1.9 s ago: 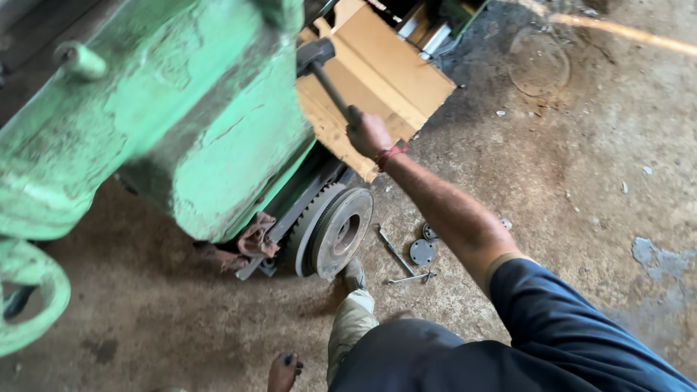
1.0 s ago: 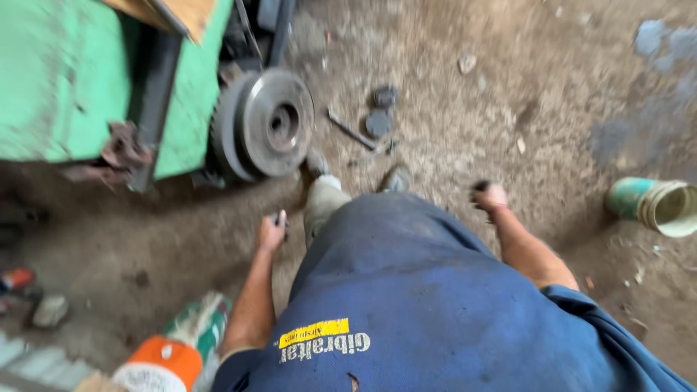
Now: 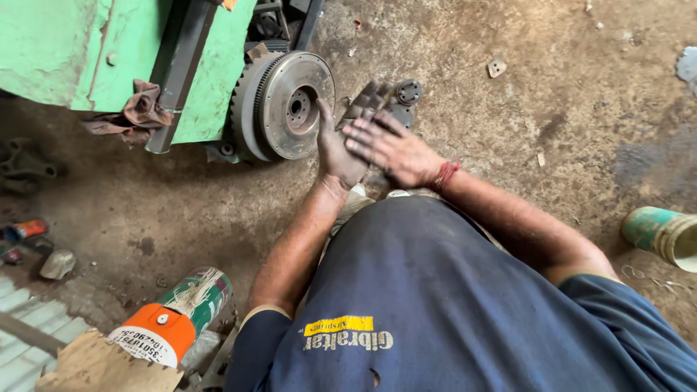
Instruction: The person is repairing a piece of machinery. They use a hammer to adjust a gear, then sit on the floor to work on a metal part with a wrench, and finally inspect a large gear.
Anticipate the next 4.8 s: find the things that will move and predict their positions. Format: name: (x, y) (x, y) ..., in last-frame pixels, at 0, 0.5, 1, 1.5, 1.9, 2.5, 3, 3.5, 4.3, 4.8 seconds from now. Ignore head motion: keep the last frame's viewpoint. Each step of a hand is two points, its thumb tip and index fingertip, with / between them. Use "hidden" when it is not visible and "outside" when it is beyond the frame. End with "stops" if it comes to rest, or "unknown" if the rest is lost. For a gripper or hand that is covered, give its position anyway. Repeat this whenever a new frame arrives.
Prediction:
left hand: (315, 101)/(372, 85) (308, 111)/(340, 103) (278, 157)/(271, 150) (274, 133)/(270, 117) (294, 123)/(284, 105) (354, 104)/(387, 91) (411, 115)/(418, 80) (326, 239)/(326, 231) (332, 250)/(333, 244) (324, 297)/(326, 297)
right hand: (362, 182)/(345, 136) (450, 178)/(459, 150) (472, 183)/(476, 184) (387, 149)/(386, 126) (403, 164)/(397, 146) (355, 179)/(337, 133) (448, 84)/(407, 72) (467, 211)/(467, 203) (429, 203)/(430, 201) (410, 229)/(409, 222)

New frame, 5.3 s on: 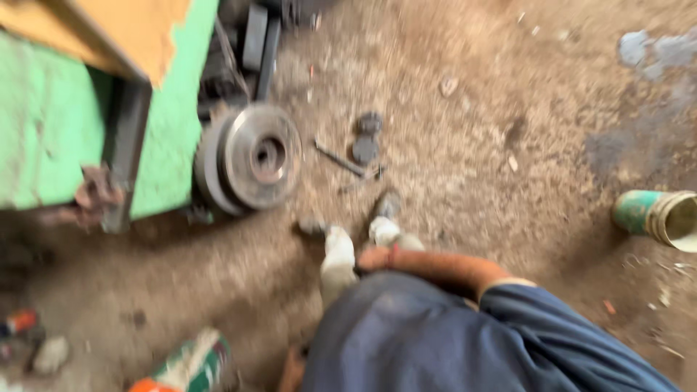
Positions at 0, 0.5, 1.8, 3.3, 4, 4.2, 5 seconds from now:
left hand: (325, 338)/(322, 335) (332, 263)/(323, 264) (376, 316)/(375, 313) (260, 338)/(262, 336) (342, 237)/(341, 236) (338, 220)/(340, 216) (368, 196)/(371, 194)
right hand: (358, 282)/(353, 279) (410, 231)/(409, 230) (412, 323)/(409, 328) (320, 307)/(322, 305) (355, 214)/(349, 207) (354, 203)/(347, 189) (362, 187)/(363, 183)

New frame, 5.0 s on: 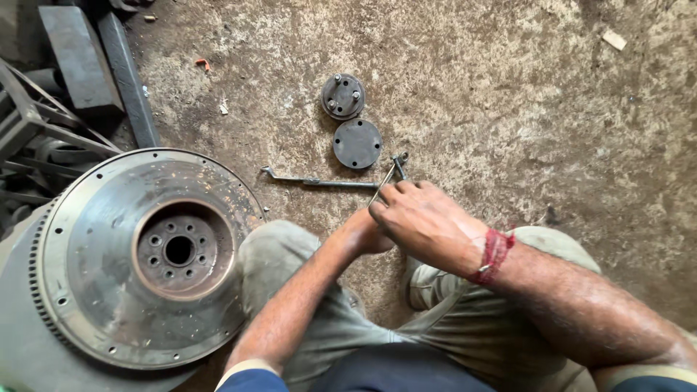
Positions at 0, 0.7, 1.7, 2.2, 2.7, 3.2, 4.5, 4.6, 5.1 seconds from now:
long offset wrench with pipe handle: (323, 183) (323, 183) (323, 183) (323, 183) (323, 182) (324, 185) (414, 158) (444, 153) (444, 153)
short silver ring spanner: (384, 181) (383, 180) (364, 207) (372, 194) (372, 194) (372, 194) (372, 194) (372, 194) (378, 179)
left hand: (400, 226)/(403, 219) (382, 204)/(379, 200) (366, 209)/(366, 202) (325, 186)/(325, 177) (336, 178)/(337, 172) (336, 186)/(336, 180) (445, 193)/(444, 182) (407, 181)/(407, 182) (373, 193)/(373, 191)
right hand: (390, 224)/(388, 214) (376, 219)/(381, 200) (376, 210)/(376, 190) (391, 223)/(396, 202) (395, 213)/(399, 194) (395, 217)/(396, 195) (412, 213)/(412, 197) (410, 214)/(410, 196) (402, 214)/(404, 192)

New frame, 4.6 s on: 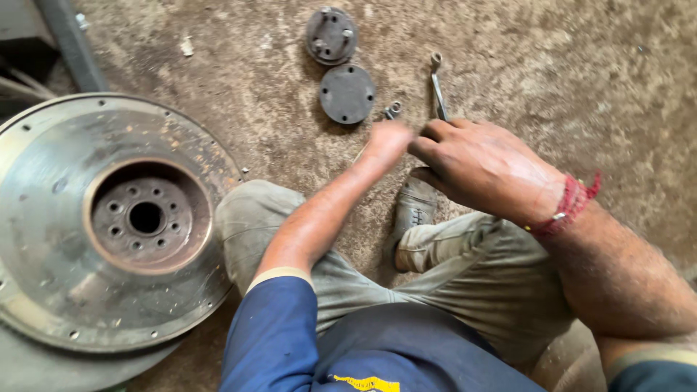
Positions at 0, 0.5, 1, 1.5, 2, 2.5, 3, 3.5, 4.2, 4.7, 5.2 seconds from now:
short silver ring spanner: (372, 139) (375, 136) (403, 156) stops
flat four-hole metal disc: (347, 94) (347, 94) (347, 94) (344, 95) (360, 98) (376, 99) (385, 102) (408, 111) stops
thick metal disc with bolts: (331, 36) (331, 36) (331, 36) (331, 36) (331, 36) (331, 36) (331, 36) (331, 36) (343, 49) (352, 155) (356, 156)
left hand: (403, 139)/(402, 140) (364, 152)/(364, 151) (381, 141)/(384, 129) (332, 95)/(308, 84) (351, 99)/(326, 90) (374, 125)/(390, 65) (404, 134)/(387, 71) (351, 47)/outside (347, 63)/(344, 68) (378, 158)/(373, 150) (357, 144)/(350, 138)
right hand: (421, 176)/(422, 154) (412, 175)/(415, 150) (412, 170)/(411, 150) (421, 174)/(415, 152) (429, 176)/(424, 155) (439, 178)/(441, 157) (444, 188)/(444, 165) (436, 180)/(431, 161) (420, 193)/(420, 180) (409, 183)/(389, 148) (405, 178)/(402, 153)

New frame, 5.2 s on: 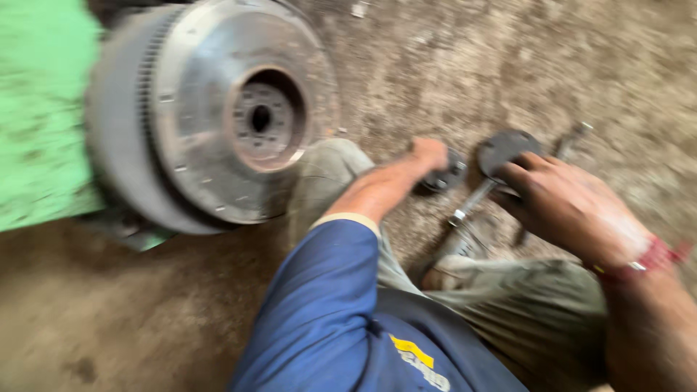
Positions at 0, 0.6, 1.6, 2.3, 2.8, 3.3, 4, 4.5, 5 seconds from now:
thick metal disc with bolts: (441, 171) (445, 147) (444, 154) (453, 152) (449, 144) stops
left hand: (444, 164)/(439, 156) (444, 144)/(449, 162) (462, 159)/(463, 160) (447, 163)/(441, 153) (445, 153)/(438, 146) (449, 153)/(444, 148) (442, 151)/(442, 145) (447, 152)/(445, 145) (448, 151)/(444, 143)
right hand: (497, 201)/(504, 180) (495, 184)/(505, 176) (454, 135)/(445, 143) (473, 145)/(452, 160) (461, 137)/(447, 154) (451, 150)/(466, 137) (460, 137)/(456, 143) (459, 145)/(465, 140) (463, 144)/(473, 139)

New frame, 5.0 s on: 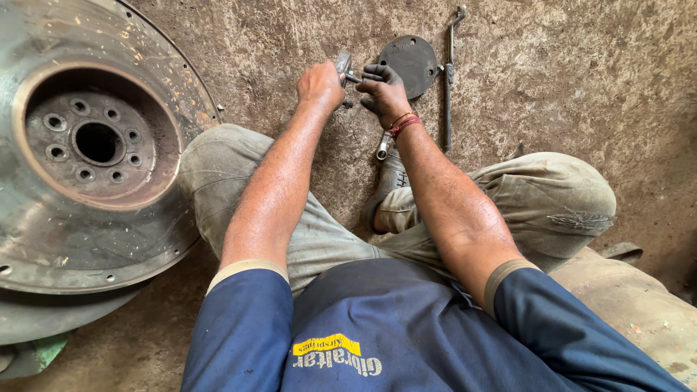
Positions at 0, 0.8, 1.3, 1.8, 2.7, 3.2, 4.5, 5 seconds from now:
thick metal disc with bolts: (342, 72) (347, 83) stops
long steel bolt: hidden hidden hidden hidden (341, 71) (347, 68) (356, 70) (373, 62)
left hand: (341, 84)/(334, 76) (364, 97)/(345, 81) (342, 94)/(339, 90) (334, 86)/(326, 82) (330, 76)/(323, 77) (331, 70)/(331, 70) (337, 61)/(338, 62) (349, 67)/(343, 21)
right hand: (351, 70)/(360, 61) (360, 76)/(358, 69) (358, 74)/(352, 68) (357, 76)/(349, 70) (356, 68)/(353, 57) (354, 63)/(352, 46) (363, 44)/(362, 59) (385, 51)/(380, 62)

